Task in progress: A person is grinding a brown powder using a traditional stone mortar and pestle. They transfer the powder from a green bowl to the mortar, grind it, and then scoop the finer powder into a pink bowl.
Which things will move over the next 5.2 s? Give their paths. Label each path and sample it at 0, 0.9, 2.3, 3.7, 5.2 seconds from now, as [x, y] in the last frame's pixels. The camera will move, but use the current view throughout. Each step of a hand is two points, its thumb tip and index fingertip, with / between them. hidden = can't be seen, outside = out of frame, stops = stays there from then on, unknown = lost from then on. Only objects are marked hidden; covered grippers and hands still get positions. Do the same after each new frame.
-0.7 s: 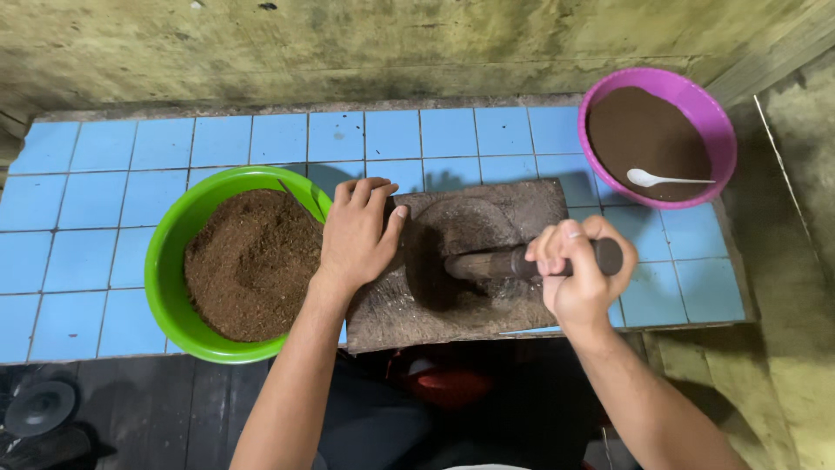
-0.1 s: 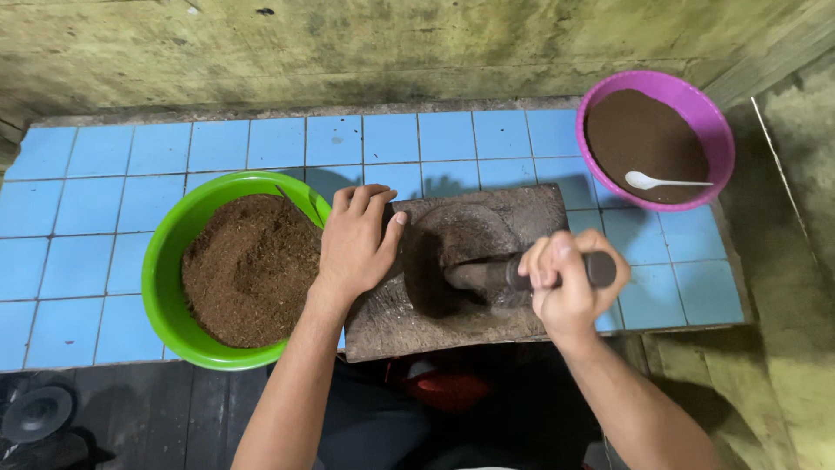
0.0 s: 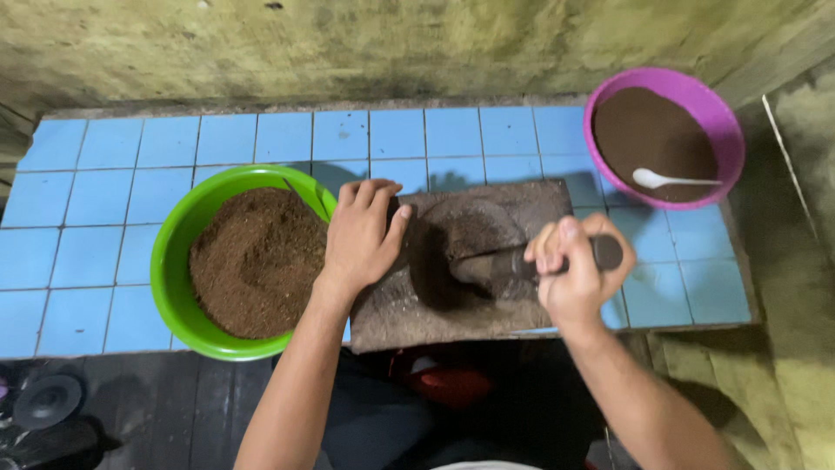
dark wooden pestle: [532, 262] [521, 239] [521, 239] [554, 258] [631, 226]
metal spoon: [296, 195] [296, 195] [273, 237] [422, 247] [454, 266]
left hand: [407, 214]/[398, 194] [247, 235]/[254, 217] [272, 245]/[259, 226] [434, 256]/[444, 248] [434, 257]/[453, 258]
right hand: [567, 223]/[566, 256] [640, 245]/[634, 214] [272, 239]/[271, 240] [588, 203]/[582, 230] [725, 185]/[701, 219]

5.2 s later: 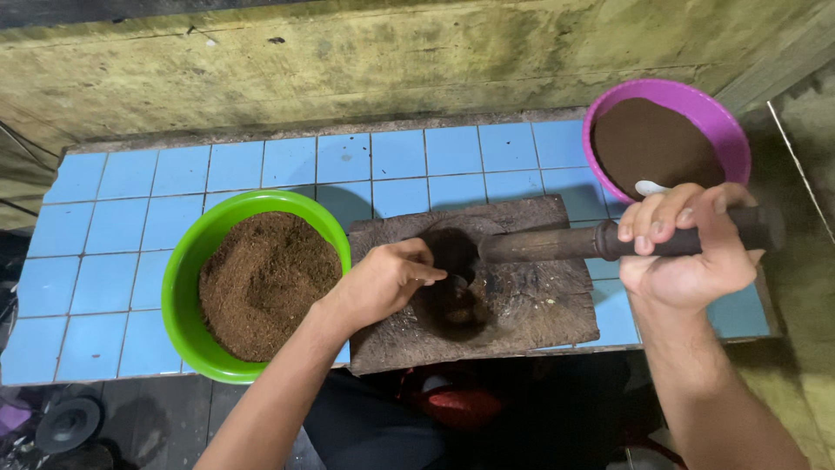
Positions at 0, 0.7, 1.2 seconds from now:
dark wooden pestle: [616, 240] [637, 241] [644, 244]
metal spoon: [451, 282] [492, 285] [467, 301]
left hand: [429, 275]/[449, 275] [475, 313]/[488, 300] [454, 297]/[463, 285]
right hand: [708, 197]/[688, 230] [735, 200]/[719, 224] [745, 199]/[725, 230]

